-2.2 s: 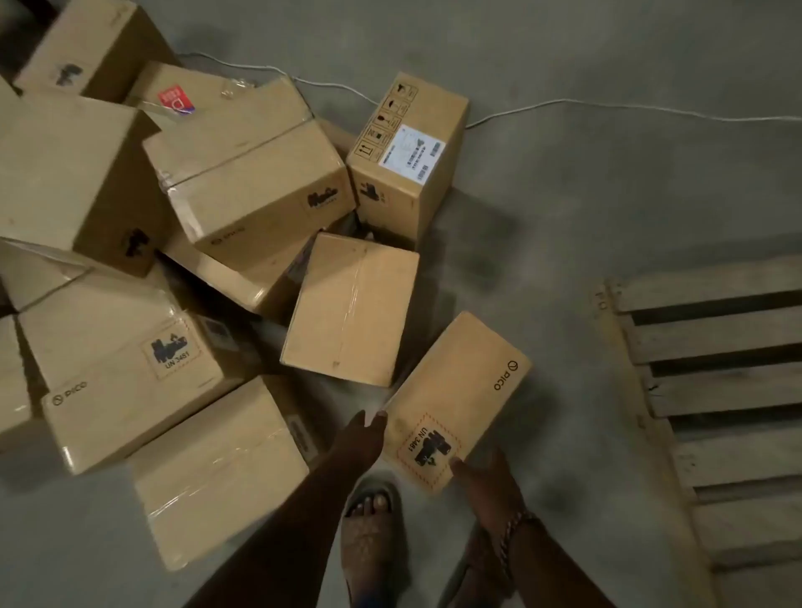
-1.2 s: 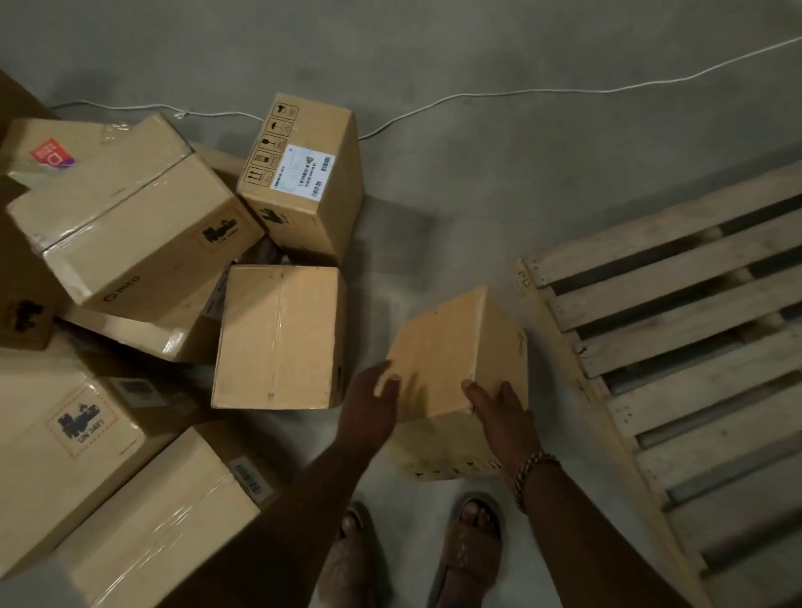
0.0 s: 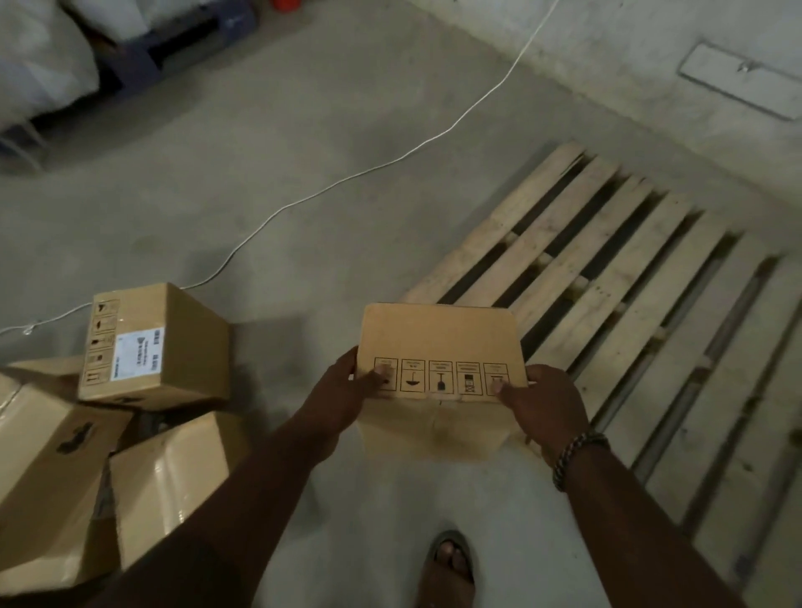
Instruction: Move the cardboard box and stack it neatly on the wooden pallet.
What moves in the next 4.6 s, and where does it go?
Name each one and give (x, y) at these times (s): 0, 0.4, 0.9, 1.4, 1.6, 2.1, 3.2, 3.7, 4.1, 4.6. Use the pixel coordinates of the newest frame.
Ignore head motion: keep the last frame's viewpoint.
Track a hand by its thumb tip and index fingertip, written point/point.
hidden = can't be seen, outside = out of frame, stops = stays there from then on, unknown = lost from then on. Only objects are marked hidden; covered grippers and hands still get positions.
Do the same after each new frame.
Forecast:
brown cardboard box: (440, 374) (500, 349) (537, 334) (552, 251) (547, 222) stops
left hand: (390, 367)/(391, 352) (412, 291)/(432, 318) (499, 271)/(481, 292) (507, 228)/(506, 231) (500, 212)/(499, 213) (489, 218)/(496, 209) (483, 227)/(483, 212) (382, 293)/(385, 285) (189, 491)/(195, 477) outside
right hand: (492, 383)/(499, 378) (626, 322)/(576, 358) (631, 320)/(609, 340) (601, 274)/(599, 275) (582, 253)/(587, 252) (549, 263)/(567, 257) (545, 263)/(559, 253) (468, 282)/(478, 269) (291, 411)/(295, 385) outside

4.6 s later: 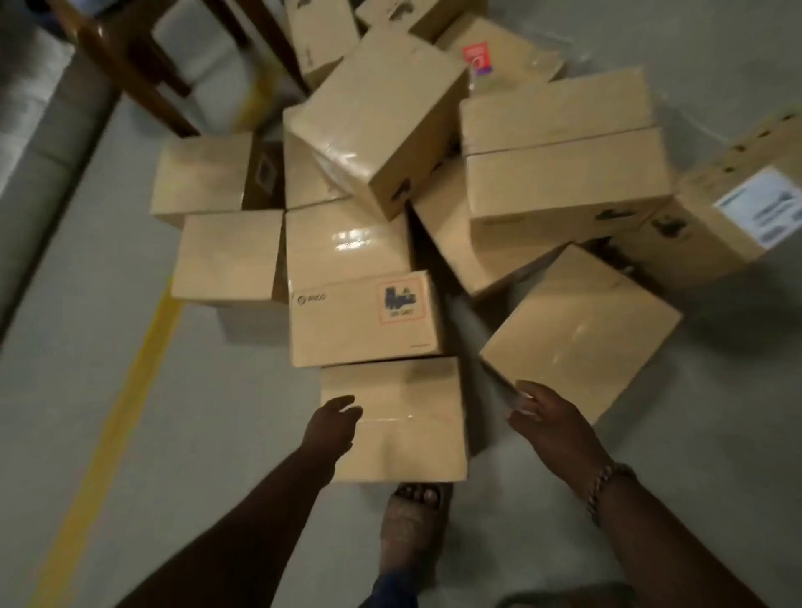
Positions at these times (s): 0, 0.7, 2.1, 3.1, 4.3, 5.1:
brown cardboard box: (395, 420) (391, 419) (618, 347) outside outside outside
left hand: (362, 414)/(361, 403) (336, 463)/(334, 451) (560, 380)/(534, 285) outside outside outside
right hand: (506, 417)/(514, 388) (438, 473)/(458, 455) (683, 433)/(732, 373) outside outside outside

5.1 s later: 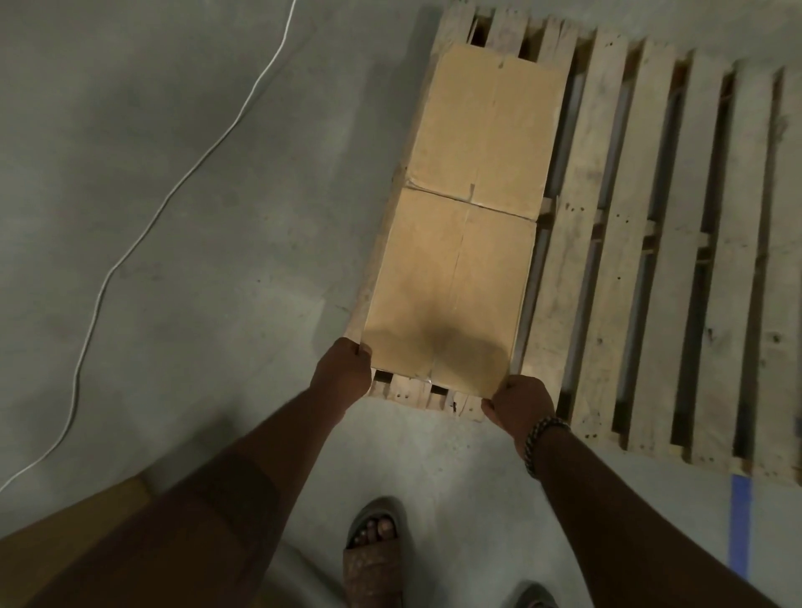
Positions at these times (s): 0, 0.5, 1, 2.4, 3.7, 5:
left hand: (363, 343)/(359, 355) (346, 389)/(337, 379) outside outside outside outside
right hand: (486, 400)/(496, 397) (466, 411)/(471, 415) outside outside outside outside

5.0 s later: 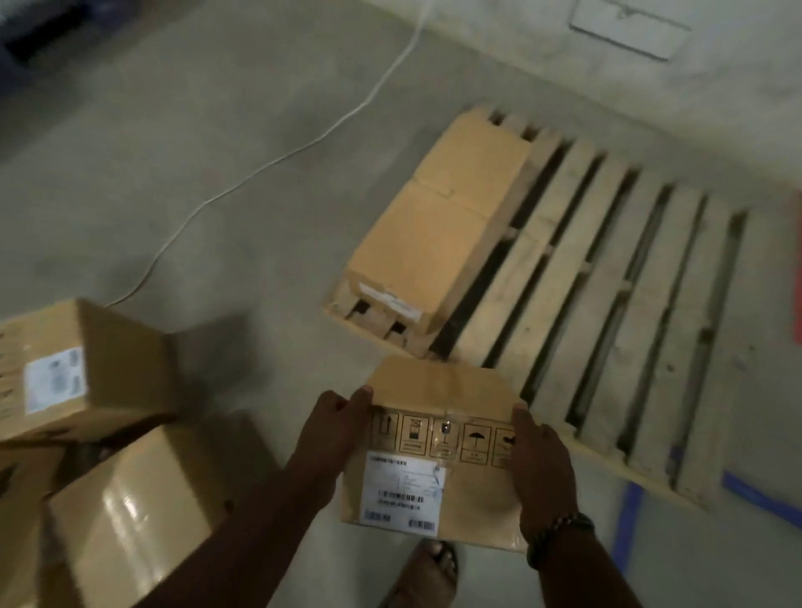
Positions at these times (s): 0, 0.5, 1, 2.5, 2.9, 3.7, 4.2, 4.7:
brown cardboard box: (441, 451) (564, 323) (556, 219) (550, 205) stops
left hand: (378, 374)/(377, 409) (531, 265)/(521, 285) (507, 212)/(505, 209) (489, 213)/(506, 196) (477, 216)/(480, 212) (238, 420)/(235, 412) outside outside
right hand: (531, 399)/(514, 428) (650, 307)/(629, 333) (583, 248)/(590, 255) (562, 251)/(579, 252) (532, 244)/(541, 253) (261, 368)/(273, 351) outside/(58, 593) (177, 569)/(220, 526)

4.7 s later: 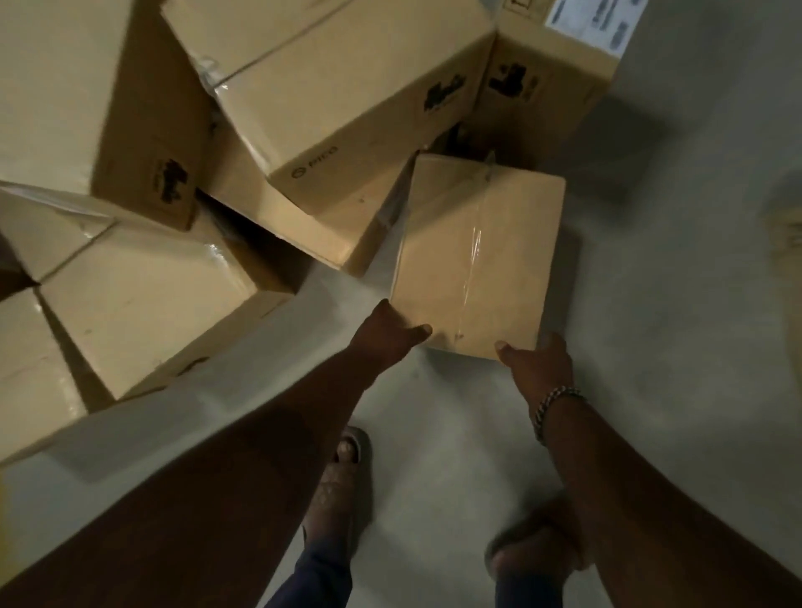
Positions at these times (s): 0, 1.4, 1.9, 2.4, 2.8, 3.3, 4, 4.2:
brown cardboard box: (477, 256) outside outside outside outside outside outside outside
left hand: (432, 330)/(399, 311) outside outside outside outside outside outside outside
right hand: (492, 341)/(533, 336) outside outside outside outside outside outside outside

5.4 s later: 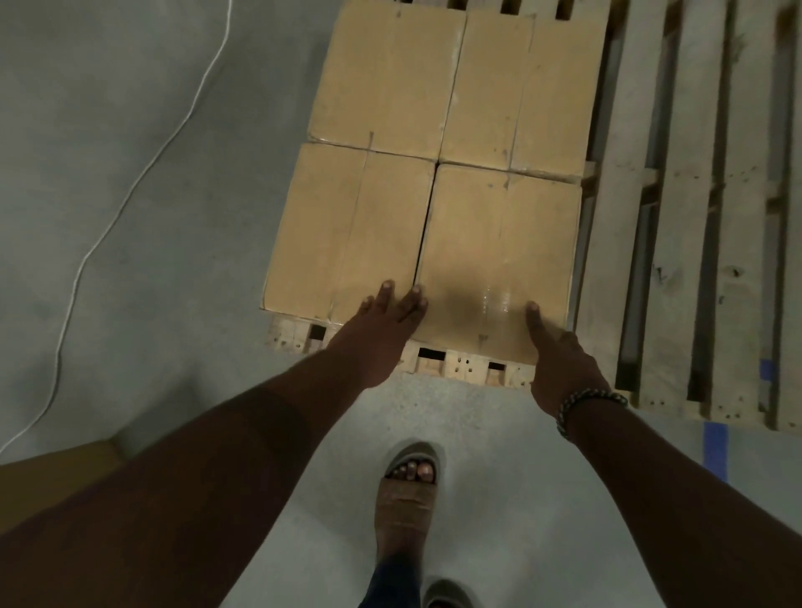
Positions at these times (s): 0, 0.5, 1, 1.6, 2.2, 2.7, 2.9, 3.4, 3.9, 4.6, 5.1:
brown cardboard box: (497, 263) (487, 301) stops
brown cardboard box: hidden hidden outside outside outside outside outside outside outside outside (799, 108)
left hand: (394, 349)/(422, 297) (281, 562)/(293, 523) outside outside outside outside unknown
right hand: (536, 375)/(533, 300) (372, 509)/(362, 428) outside outside outside outside outside unknown

